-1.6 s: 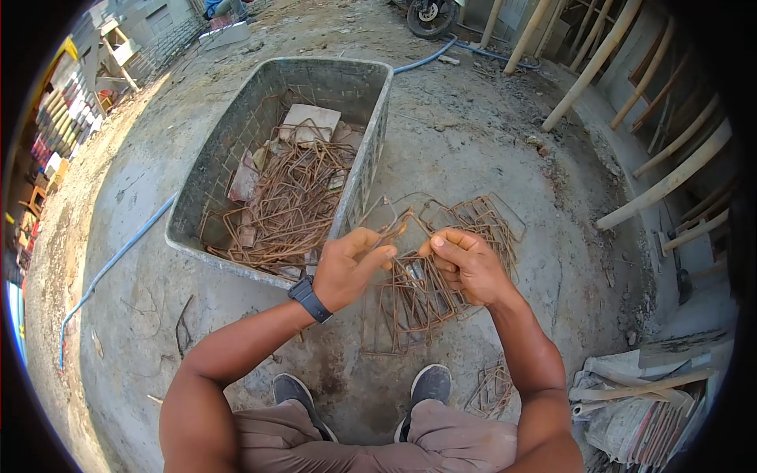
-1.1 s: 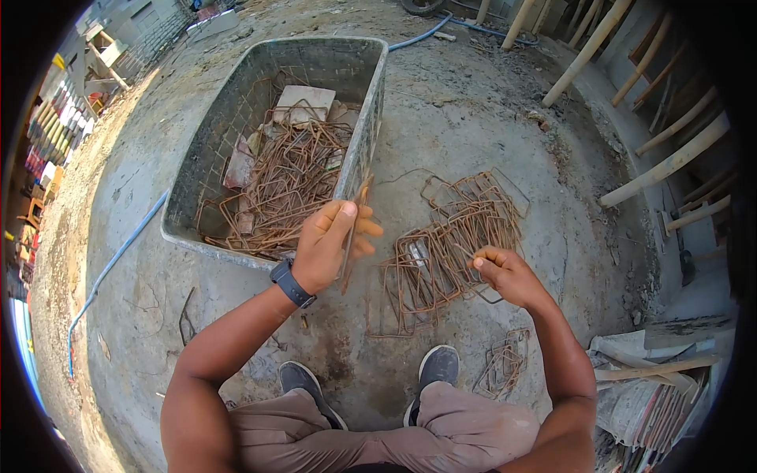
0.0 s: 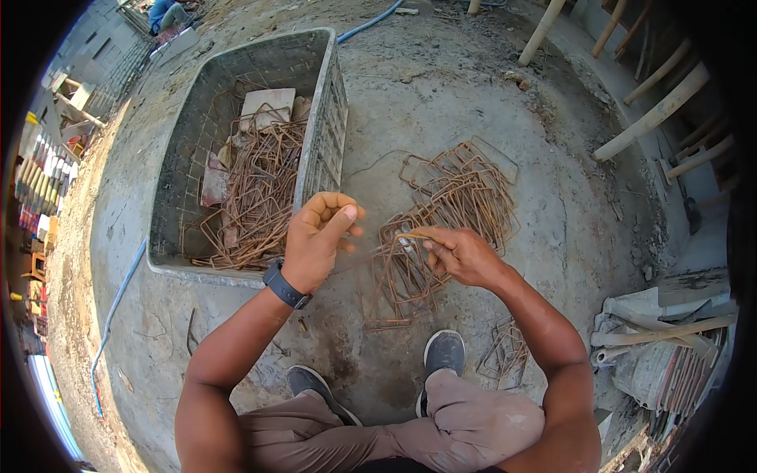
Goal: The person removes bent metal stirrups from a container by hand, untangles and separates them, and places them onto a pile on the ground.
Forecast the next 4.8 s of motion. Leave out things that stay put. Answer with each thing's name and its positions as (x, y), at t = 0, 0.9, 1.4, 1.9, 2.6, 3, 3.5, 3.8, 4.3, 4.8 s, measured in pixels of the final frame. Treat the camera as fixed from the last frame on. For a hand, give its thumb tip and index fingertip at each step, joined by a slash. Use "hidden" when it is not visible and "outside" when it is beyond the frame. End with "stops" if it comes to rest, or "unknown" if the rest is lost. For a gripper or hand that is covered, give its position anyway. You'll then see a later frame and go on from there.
small rusty stirrup: (416, 246) (363, 274) (514, 330) hidden hidden hidden hidden hidden hidden hidden
rusty rectangular stirrup: hidden hidden hidden (209, 175) (280, 203) (400, 266) hidden hidden hidden hidden
rusty rectangular stirrup: hidden hidden hidden hidden hidden hidden (147, 143) (83, 97) (94, 126) (127, 113)
rusty rectangular stirrup: hidden hidden hidden hidden hidden hidden hidden (121, 168) (150, 169) (164, 141)
left hand: (351, 210)/(353, 209) (273, 160)/(271, 159) (275, 254)/(269, 224) (182, 161)/(194, 182) (219, 152)/(259, 179) (275, 245)/(270, 224) (118, 140)/(118, 126) unknown
right hand: (427, 248)/(416, 235) (369, 289)/(361, 282) (512, 332)/(511, 311) (432, 271)/(426, 241) (312, 224)/(314, 218) (422, 264)/(420, 259) (397, 214)/(398, 188) (235, 177)/(254, 100) (190, 148)/(200, 156) (208, 97)/(204, 126)

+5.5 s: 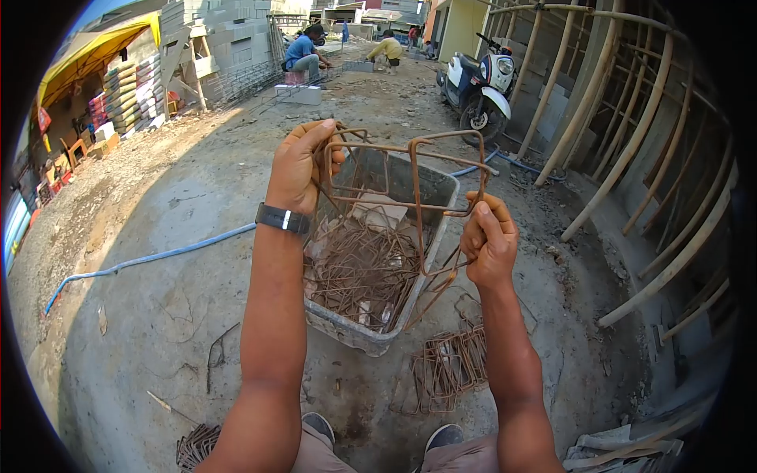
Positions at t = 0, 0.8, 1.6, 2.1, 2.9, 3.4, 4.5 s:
rusty rectangular stirrup: (408, 177) (557, 168) (539, 196) (531, 193) (498, 215) (527, 206) (527, 243)
rusty rectangular stirrup: (450, 203) (588, 200) (559, 222) (554, 222) (519, 227) (545, 230) (549, 264)
rusty bent stirrup: (435, 290) (541, 290) (530, 287) (514, 269) (504, 281) (485, 277) hidden
rusty bent stirrup: (349, 171) (473, 306) hidden hidden hidden hidden hidden
left hand: (326, 121)/(331, 126) (488, 280)/(490, 271) (523, 299)/(522, 290) (506, 270)/(496, 259) (506, 275)/(494, 258) (488, 254)/(474, 251) (469, 231)/(485, 242)
right hand: (484, 203)/(470, 196) (610, 220)/(601, 210) (583, 233)/(576, 229) (577, 234)/(570, 227) (551, 240)/(543, 238) (576, 234)/(567, 232) (576, 260)/(565, 260)

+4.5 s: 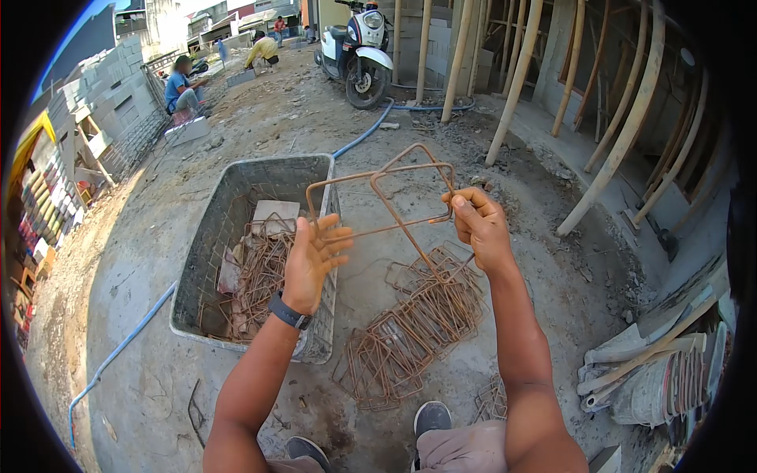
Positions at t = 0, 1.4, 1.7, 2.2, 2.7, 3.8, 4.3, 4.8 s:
rusty rectangular stirrup: (381, 201) (352, 200) (333, 190) (310, 205) (290, 186) (397, 282) (390, 357) hidden
rusty rectangular stirrup: (423, 213) (364, 222) (342, 223) (337, 231) (321, 194) (427, 323) hidden hidden
left hand: (299, 220)/(337, 219) (298, 200)/(286, 204) (289, 195)/(273, 201) (276, 189)/(257, 186) (245, 177)/(233, 178) (387, 284)/(385, 249) (406, 371)/(405, 353) (410, 348)/(412, 324)
right hand: (457, 195)/(445, 200) (385, 207)/(381, 207) (318, 265)/(348, 238) (319, 280)/(347, 255) (393, 199)/(362, 216) (426, 296)/(428, 312) (450, 330)/(452, 325) (447, 308)/(452, 303)

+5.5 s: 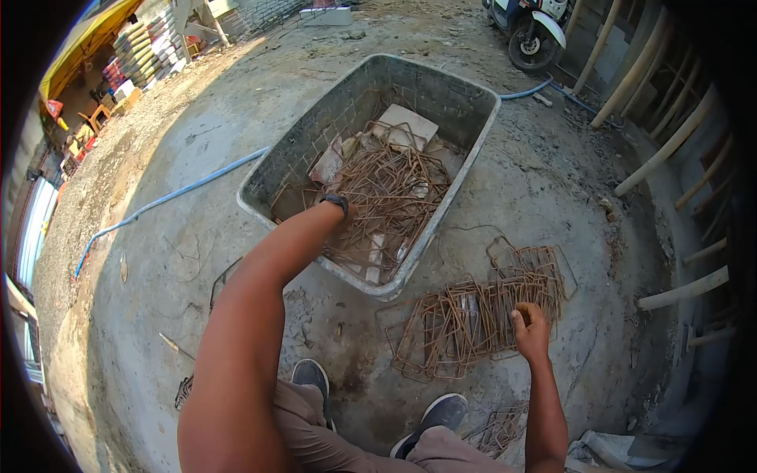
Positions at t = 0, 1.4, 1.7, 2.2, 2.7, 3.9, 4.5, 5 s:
small bunch of rusty stirrups: hidden (363, 138) (448, 179) (501, 305) (495, 317) hidden hidden hidden
large bunch of rusty stirrups: hidden hidden hidden hidden hidden hidden (369, 193) (377, 174)
left hand: (336, 239)/(348, 217) (369, 112)/(362, 93) (454, 131)/(454, 102) (416, 171)/(409, 158) (362, 197)/(354, 192) (361, 199)/(357, 192) (348, 216)/(337, 207) (356, 172)/(345, 170)
right hand: (516, 313)/(519, 308) (523, 277)/(524, 270) (519, 237)/(540, 195) (516, 295)/(512, 290) (510, 308)/(523, 293) (514, 300)/(520, 289) (512, 294)/(517, 285) (524, 304)/(530, 292)

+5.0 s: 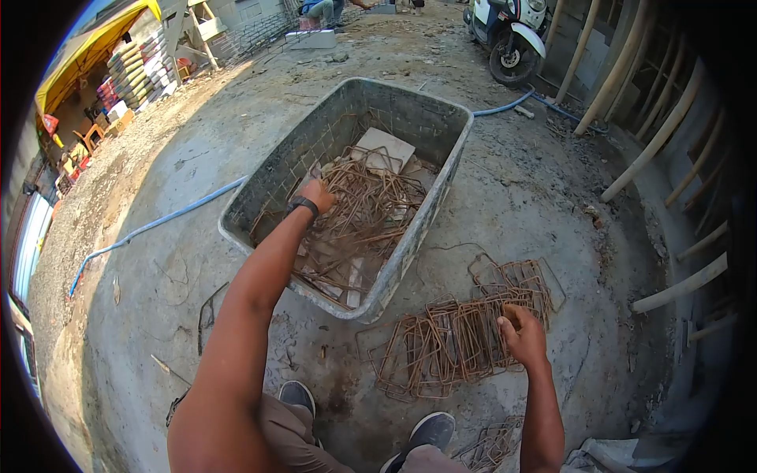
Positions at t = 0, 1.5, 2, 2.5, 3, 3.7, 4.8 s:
large bunch of rusty stirrups: (352, 199) (363, 248) (343, 244) (395, 247) (478, 294) (443, 333) (479, 323)
small bent stirrup: hidden (383, 241) (466, 310) (547, 456) (514, 434) hidden hidden
small rectangular stirrup: hidden hidden hidden hidden hidden (507, 269) (547, 462)
left hand: (332, 197)/(322, 196) (355, 170)/(375, 199) (341, 160)/(352, 187) (381, 156)/(386, 186) (475, 198)/(490, 247) (485, 318)/(480, 301) (498, 293)/(490, 295)
right hand: (503, 320)/(509, 308) (383, 225)/(385, 216) (499, 314)/(495, 319) (540, 445)/(539, 440) (517, 443)/(530, 434) (522, 298)/(532, 286) (557, 464)/(553, 467)

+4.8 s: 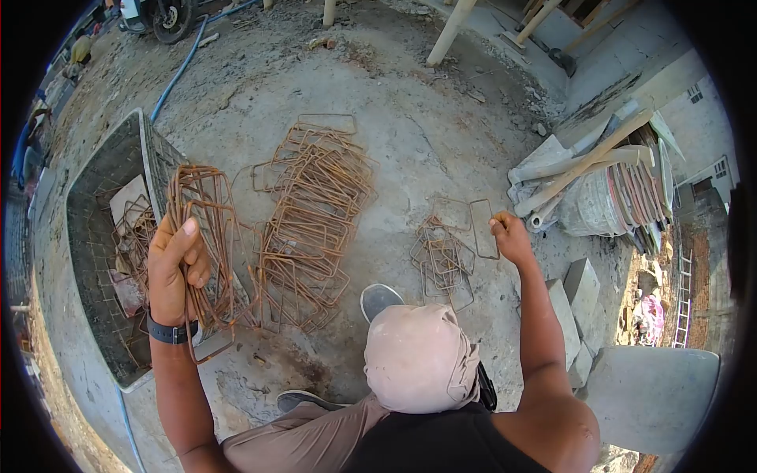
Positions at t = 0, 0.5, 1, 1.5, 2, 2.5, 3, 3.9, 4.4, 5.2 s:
large bunch of rusty stirrups: (207, 248) (182, 253) (167, 261) (159, 265) (153, 265) (148, 250) (99, 255) (79, 250) (79, 250) (78, 259)
small rectangular stirrup: (484, 228) (445, 222) stops
rusty rectangular stirrup: hidden hidden hidden hidden hidden hidden (176, 255) (169, 265) (186, 283) (158, 292)
left hand: (186, 219)/(192, 223) (142, 215)/(158, 219) (107, 244)/(120, 242) (97, 301)/(116, 294) (84, 287)/(105, 287) (92, 293)/(103, 288) (46, 268)/(59, 272) (31, 252)/(37, 255) (36, 258)/(44, 256) (34, 277)/(40, 280)
right hand: (492, 222)/(494, 226) (378, 239)/(382, 223) (240, 244)/(239, 243) (209, 232)/(203, 230) (208, 249)/(213, 259) (213, 266)/(212, 274) (191, 268)/(191, 287) (197, 313)/(178, 301) (206, 327)/(189, 306) (200, 328)/(194, 321)

